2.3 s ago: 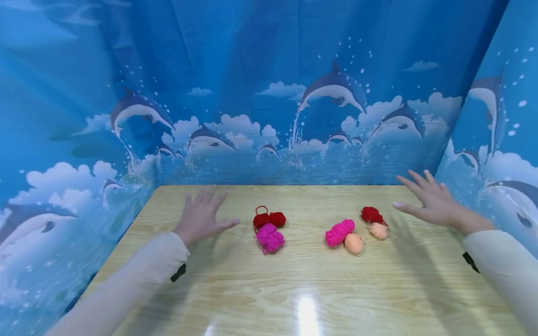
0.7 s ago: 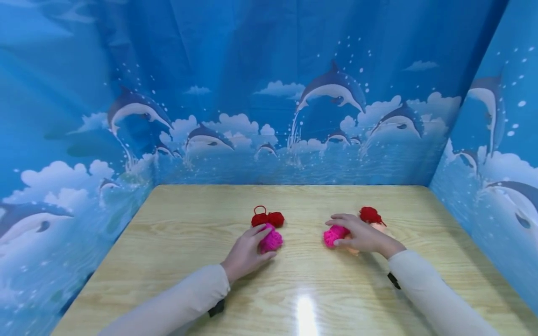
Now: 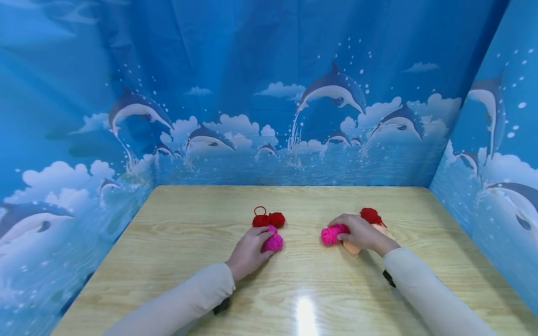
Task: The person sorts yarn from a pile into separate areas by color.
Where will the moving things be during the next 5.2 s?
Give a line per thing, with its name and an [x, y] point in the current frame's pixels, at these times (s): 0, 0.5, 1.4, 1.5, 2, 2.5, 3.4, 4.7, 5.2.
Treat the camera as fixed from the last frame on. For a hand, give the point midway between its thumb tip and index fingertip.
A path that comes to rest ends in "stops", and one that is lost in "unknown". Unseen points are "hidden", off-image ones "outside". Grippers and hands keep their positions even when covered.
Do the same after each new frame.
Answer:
magenta yarn ball: [272, 240] [272, 241] [272, 239] [272, 240] [265, 254] [236, 257] [221, 261] stops
hot pink yarn skein: [335, 233] [334, 234] [334, 234] [334, 234] [334, 235] [334, 234] [334, 234] [335, 235] [322, 231]
left hand: [274, 244] [272, 245] [273, 246] [272, 247] [263, 262] [234, 267] [219, 268] stops
right hand: [332, 232] [332, 234] [332, 234] [332, 234] [332, 234] [332, 235] [332, 235] [334, 237] [318, 233]

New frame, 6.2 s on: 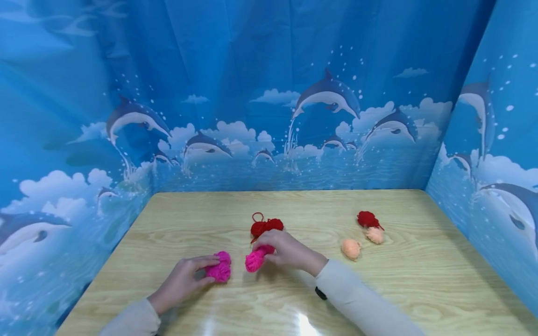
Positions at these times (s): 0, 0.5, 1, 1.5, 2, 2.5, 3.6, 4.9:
hot pink yarn skein: [259, 257] [242, 265] [239, 267] [239, 267] [238, 267] [241, 266] stops
right hand: [256, 256] [238, 264] [237, 262] unknown

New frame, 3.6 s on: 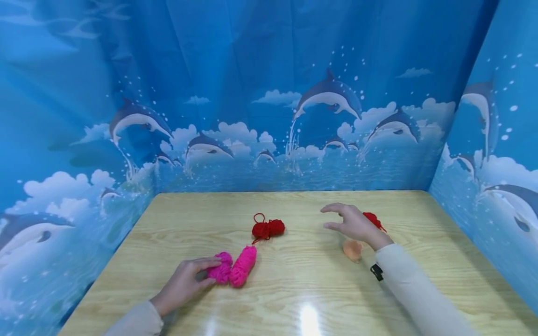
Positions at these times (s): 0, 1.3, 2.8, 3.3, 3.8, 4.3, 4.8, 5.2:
small red yarn ball: [371, 219] [368, 219] [367, 220] [367, 220] [366, 220] [366, 220] [366, 220] [360, 213]
left hand: [219, 274] [218, 274] [247, 225] [269, 212] [271, 222] [270, 229] stops
right hand: [322, 219] [363, 218] [363, 219] [362, 219] [361, 219] [361, 219] [362, 219] [354, 211]

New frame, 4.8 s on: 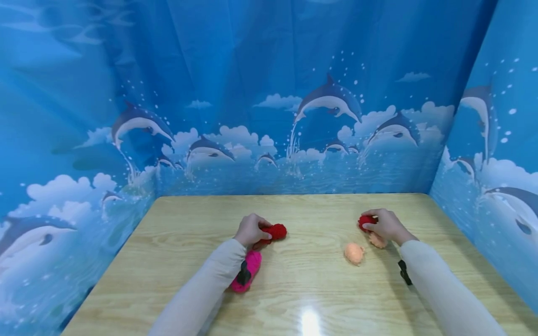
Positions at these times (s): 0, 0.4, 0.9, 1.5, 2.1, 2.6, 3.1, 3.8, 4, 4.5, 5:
small red yarn ball: [367, 222] [361, 215] [337, 211] [307, 224] [295, 235] [288, 239] stops
right hand: [363, 221] [355, 214] [332, 209] [302, 219] [291, 229] [289, 234] [286, 234] [285, 234] [286, 232] [301, 223] [330, 217]

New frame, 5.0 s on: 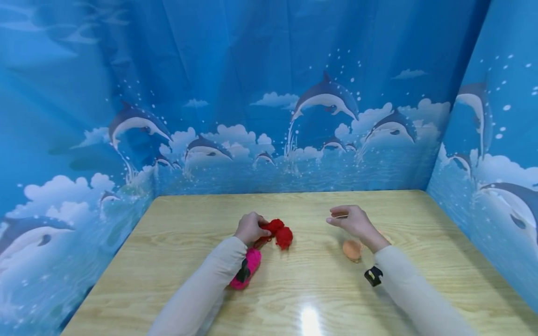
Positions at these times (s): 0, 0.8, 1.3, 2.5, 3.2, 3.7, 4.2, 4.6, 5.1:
left hand: [270, 229] [269, 229] [270, 230] [272, 221] [309, 219] [338, 234] [354, 246] stops
right hand: [328, 215] [374, 228] [374, 234] stops

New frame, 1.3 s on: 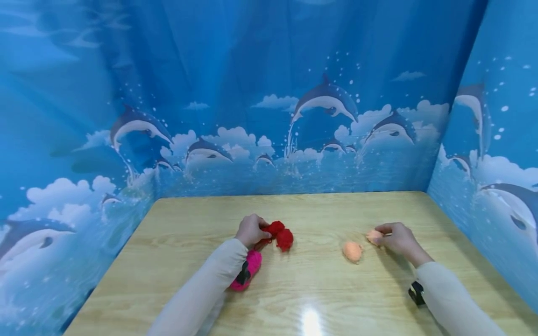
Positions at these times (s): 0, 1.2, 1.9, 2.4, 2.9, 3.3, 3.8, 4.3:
left hand: [270, 231] [272, 223] [309, 221] [338, 235] [354, 248] stops

